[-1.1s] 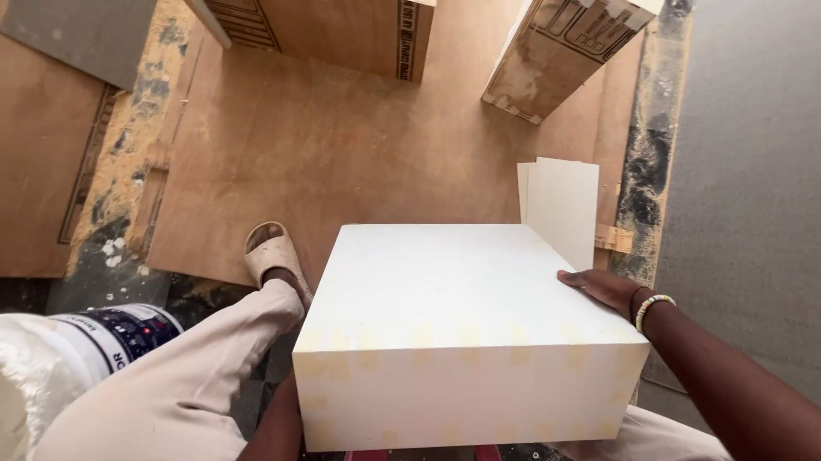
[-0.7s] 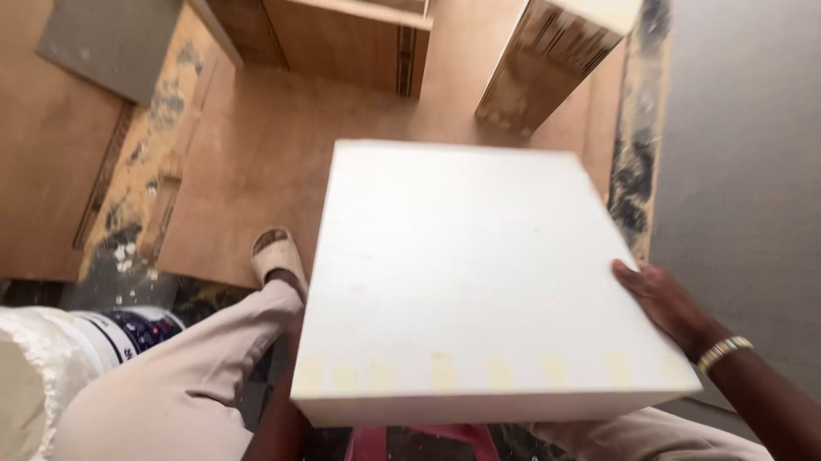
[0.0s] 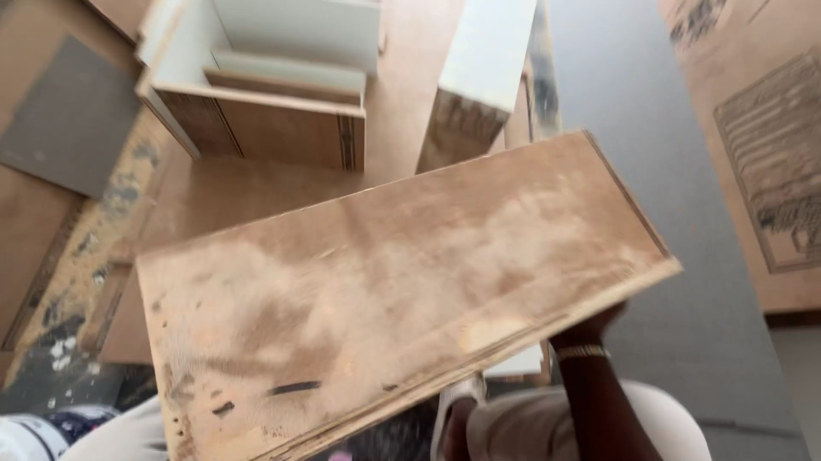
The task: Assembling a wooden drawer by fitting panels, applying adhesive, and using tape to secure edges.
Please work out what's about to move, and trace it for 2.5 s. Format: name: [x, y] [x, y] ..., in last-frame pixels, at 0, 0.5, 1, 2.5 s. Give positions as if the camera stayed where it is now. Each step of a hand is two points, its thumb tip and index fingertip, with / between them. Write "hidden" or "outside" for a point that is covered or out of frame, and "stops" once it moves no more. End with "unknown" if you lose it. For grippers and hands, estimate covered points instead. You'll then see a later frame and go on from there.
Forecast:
white-faced wooden drawer: [391, 301] [373, 324] [371, 346] [361, 291]
left hand: [306, 317]/[318, 328] [285, 311]/[295, 327] [245, 330]/[268, 339] [153, 321]/[172, 324]
right hand: [675, 252]/[644, 231] [569, 285]/[555, 278] [529, 307]/[520, 303] [233, 412]/[244, 344]

